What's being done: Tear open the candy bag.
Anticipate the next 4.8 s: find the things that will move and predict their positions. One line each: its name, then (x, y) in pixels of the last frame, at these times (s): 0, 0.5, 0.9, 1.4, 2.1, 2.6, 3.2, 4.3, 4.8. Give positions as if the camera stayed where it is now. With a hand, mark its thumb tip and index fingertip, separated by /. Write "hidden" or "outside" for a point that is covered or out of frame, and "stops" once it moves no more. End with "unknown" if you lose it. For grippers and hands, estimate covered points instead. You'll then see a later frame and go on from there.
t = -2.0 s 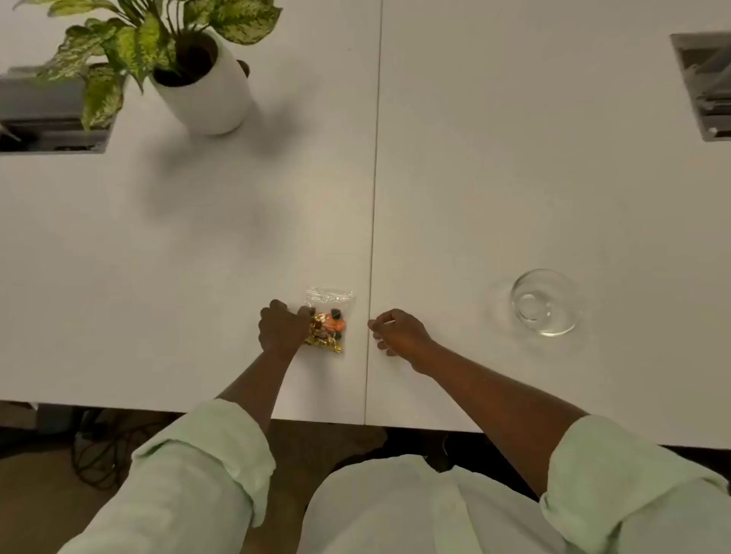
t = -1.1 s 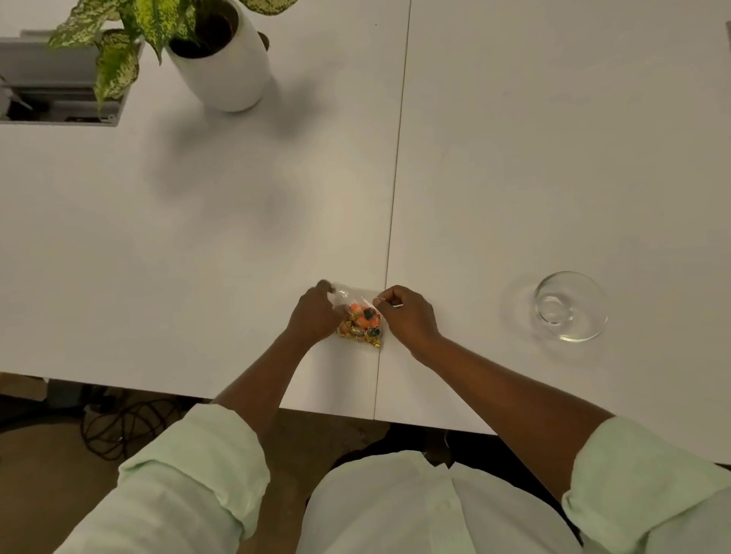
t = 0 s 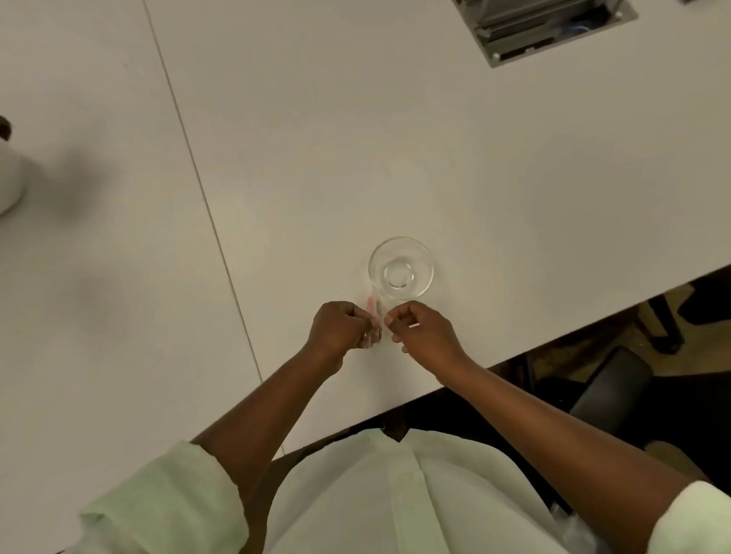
clear plastic candy bag: (376, 319) (387, 319) (389, 323) (390, 322) (391, 314) (390, 313) (383, 297) (380, 304) (372, 305)
gold and orange wrapped candies: (372, 314) (382, 310) (382, 311) (383, 311) hidden hidden (377, 290) (379, 304) (370, 303)
left hand: (367, 328)/(372, 330) (391, 320)/(384, 328) (392, 319)/(390, 330) (393, 326)/(387, 330) (385, 311)/(389, 323) (385, 291)/(396, 311) (383, 300)/(390, 317) (356, 310)/(351, 322) (358, 300)/(361, 317)
right hand: (386, 316)/(389, 319) (395, 315)/(393, 320) (397, 314)/(391, 319) (397, 312)/(395, 321) (397, 302)/(398, 312) (388, 288)/(398, 307) (391, 286)/(395, 306) (399, 290)/(413, 312) (369, 334)/(376, 317)

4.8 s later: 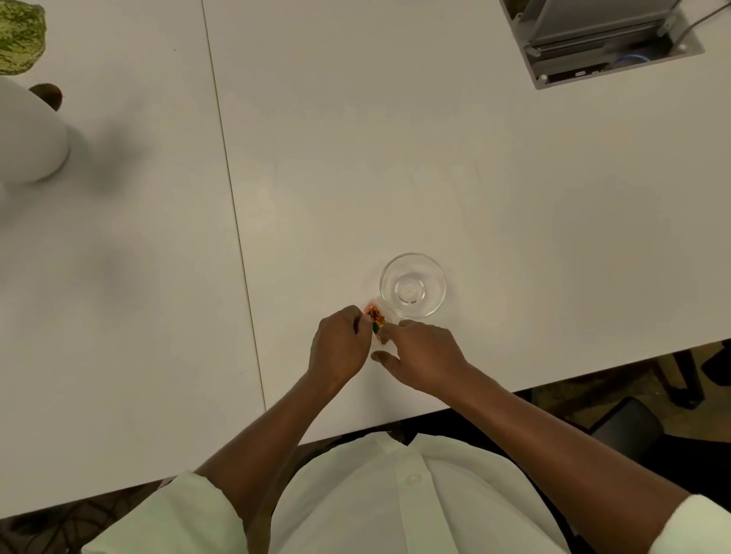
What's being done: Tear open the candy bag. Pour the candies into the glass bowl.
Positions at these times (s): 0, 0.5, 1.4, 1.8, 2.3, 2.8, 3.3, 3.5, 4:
clear plastic candy bag: (376, 320) (378, 342) (375, 316) (381, 312) (386, 314) (386, 308) stops
gold and orange wrapped candies: (375, 318) (380, 346) (370, 318) (377, 313) (381, 314) (385, 305) (396, 302) (399, 299) (401, 296)
left hand: (363, 313)/(364, 331) (326, 303)/(338, 307) (341, 318)/(350, 318) (342, 312)/(350, 312) (345, 311)/(352, 313) (346, 296)/(354, 298) (349, 298)/(360, 300) (349, 300)/(360, 301) (345, 297)/(354, 295)
right hand: (369, 350)/(379, 333) (379, 325)/(393, 341) (414, 295)/(406, 312) (417, 296)/(410, 308) (423, 295)/(415, 309) (419, 297)/(418, 308) (425, 301)/(419, 307) (424, 299)/(419, 306) (424, 293)/(419, 303)

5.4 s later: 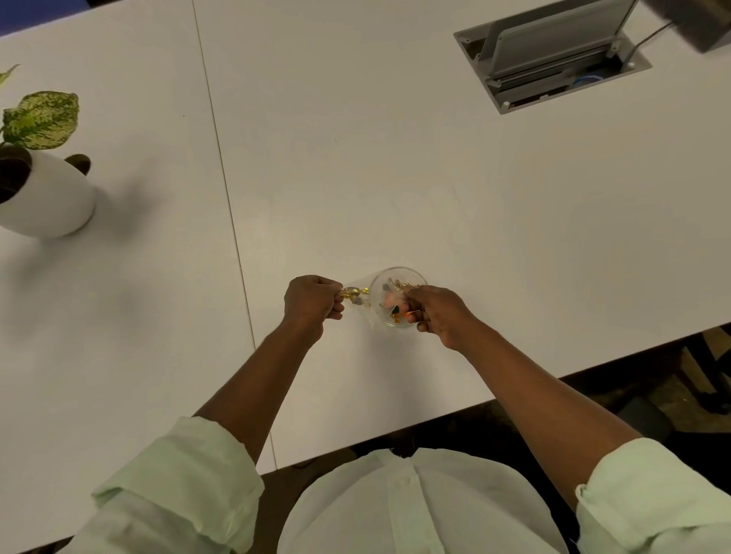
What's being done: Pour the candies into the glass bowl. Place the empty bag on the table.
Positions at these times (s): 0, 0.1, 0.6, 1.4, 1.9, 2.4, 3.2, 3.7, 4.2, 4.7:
clear plastic candy bag: (372, 300) (372, 300) (372, 298) (379, 302) (379, 301) (375, 303) (285, 362) (226, 396) (227, 398) (243, 375)
left hand: (333, 289)/(338, 291) (333, 287)/(338, 290) (327, 288)/(337, 287) (348, 308)/(347, 292) (346, 298)/(340, 281) (332, 308)/(336, 283) (266, 382)/(268, 380) (216, 421)/(210, 432) (212, 423)/(204, 435) (245, 360)/(238, 367)
right hand: (407, 294)/(401, 299) (407, 293)/(402, 298) (406, 297)/(400, 300) (407, 292)/(401, 297) (410, 294)/(405, 302) (405, 301)/(406, 295) (314, 338)/(309, 333) (251, 360)/(245, 365) (240, 362)/(247, 347) (280, 311)/(290, 302)

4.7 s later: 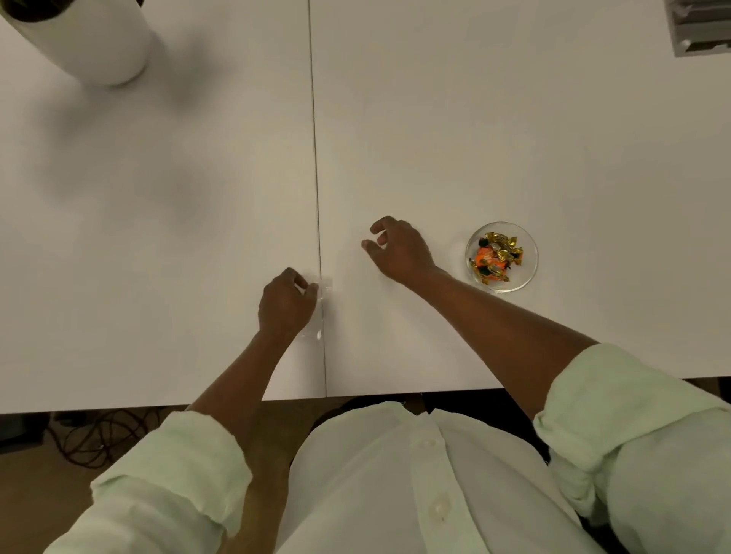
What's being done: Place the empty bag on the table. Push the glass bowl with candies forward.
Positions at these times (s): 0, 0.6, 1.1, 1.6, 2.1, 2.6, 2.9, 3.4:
small glass bowl: (501, 257) (501, 257) (503, 257) (501, 214) (491, 78) outside outside outside
gold and orange wrapped candies: (496, 258) (496, 258) (499, 257) (497, 217) (486, 85) (473, 5) (468, 1) (466, 5)
left hand: (313, 284)/(304, 289) (450, 236)/(431, 244) (477, 261)/(466, 257) (467, 217)/(463, 209) (456, 80)/(453, 79) outside/(440, 6) outside/(435, 5) outside/(435, 11)
right hand: (365, 241)/(374, 232) (519, 221)/(529, 213) (530, 255)/(523, 252) (531, 211)/(525, 211) (520, 78)/(513, 86) outside/(498, 12) outside/(493, 9) outside/(488, 10)

